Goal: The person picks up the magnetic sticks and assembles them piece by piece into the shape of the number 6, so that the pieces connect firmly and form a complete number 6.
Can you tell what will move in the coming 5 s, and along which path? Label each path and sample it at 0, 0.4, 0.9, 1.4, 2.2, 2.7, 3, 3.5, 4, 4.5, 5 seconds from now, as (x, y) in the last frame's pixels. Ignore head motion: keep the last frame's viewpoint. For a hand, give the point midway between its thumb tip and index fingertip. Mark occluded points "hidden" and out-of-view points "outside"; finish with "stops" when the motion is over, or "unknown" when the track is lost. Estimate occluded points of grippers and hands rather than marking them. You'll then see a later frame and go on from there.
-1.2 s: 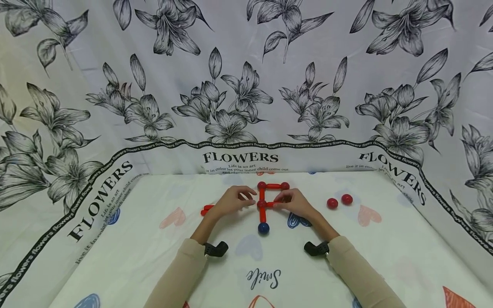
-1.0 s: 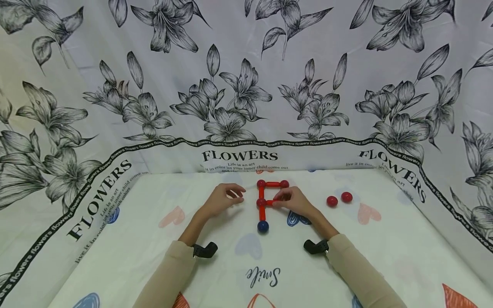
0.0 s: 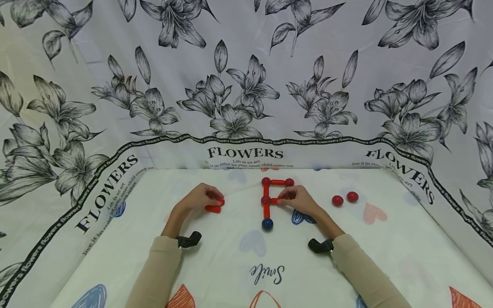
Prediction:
red magnetic stick: (217, 202) (225, 195) (247, 199) (255, 203) (275, 207) (279, 214) (278, 217) stops
left hand: (216, 201) (223, 196) (245, 199) (253, 204) (274, 206) (277, 209) (265, 205) (266, 212) stops
right hand: (273, 201) (273, 201) (272, 200) (272, 200) (273, 199) (274, 199) (273, 200) (273, 200) (277, 202) (274, 216) (275, 219)

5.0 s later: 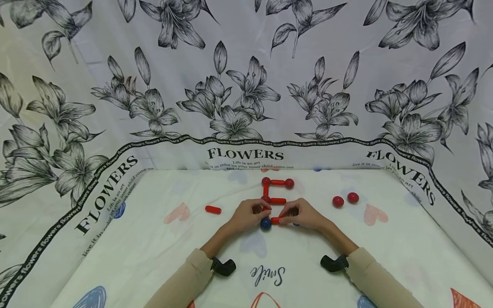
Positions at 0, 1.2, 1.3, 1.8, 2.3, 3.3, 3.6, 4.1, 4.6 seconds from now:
left hand: (265, 212) (266, 212) (266, 212) (266, 212) (266, 212) (265, 213) (261, 215) (240, 212) (246, 201)
right hand: (275, 220) (276, 219) (276, 219) (276, 218) (276, 217) (279, 204) stops

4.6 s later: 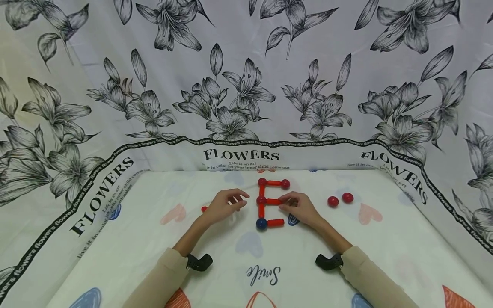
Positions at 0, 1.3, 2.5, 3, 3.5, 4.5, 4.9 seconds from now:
red magnetic ball: (333, 202) (333, 202) (297, 200) (287, 202) stops
left hand: (242, 202) (265, 202) (264, 203) (264, 203) (264, 203) (243, 202) (232, 205)
right hand: (274, 204) (323, 196) (289, 199) (281, 203) stops

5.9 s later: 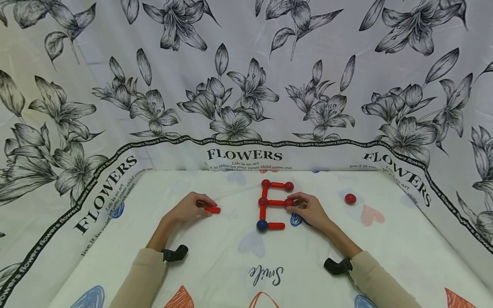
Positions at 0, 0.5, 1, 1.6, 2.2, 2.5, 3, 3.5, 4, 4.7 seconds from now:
red magnetic stick: (213, 209) (216, 201) (226, 200) (247, 203) (263, 207) (272, 208) (281, 212) (287, 216) stops
left hand: (208, 211) (210, 203) (222, 206) (245, 208) (262, 213) (271, 212) (281, 216) (286, 221) (288, 220) (275, 229)

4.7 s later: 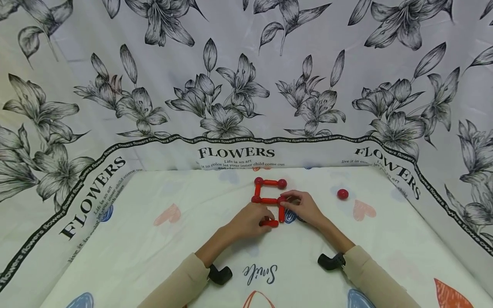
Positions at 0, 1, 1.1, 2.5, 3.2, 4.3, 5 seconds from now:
red magnetic ball: (343, 194) (343, 194) (343, 194) (343, 194) (340, 193) (317, 195) (302, 203)
right hand: (277, 201) (276, 202) (276, 202) (335, 175) (334, 192) (311, 194) (295, 203)

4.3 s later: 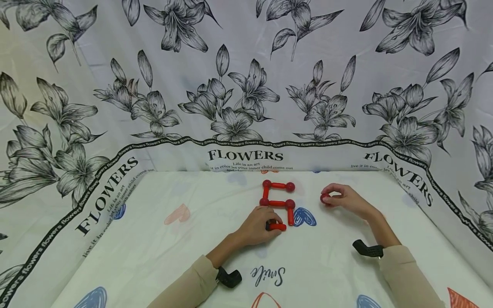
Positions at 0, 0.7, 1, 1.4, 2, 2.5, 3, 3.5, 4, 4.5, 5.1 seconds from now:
red magnetic ball: (326, 198) (311, 206) (304, 210) (298, 214) (291, 218) (289, 220) (290, 222) stops
right hand: (319, 198) (304, 207) (297, 211) (290, 216) (284, 219) (281, 222) (283, 224) (283, 224) (283, 213) stops

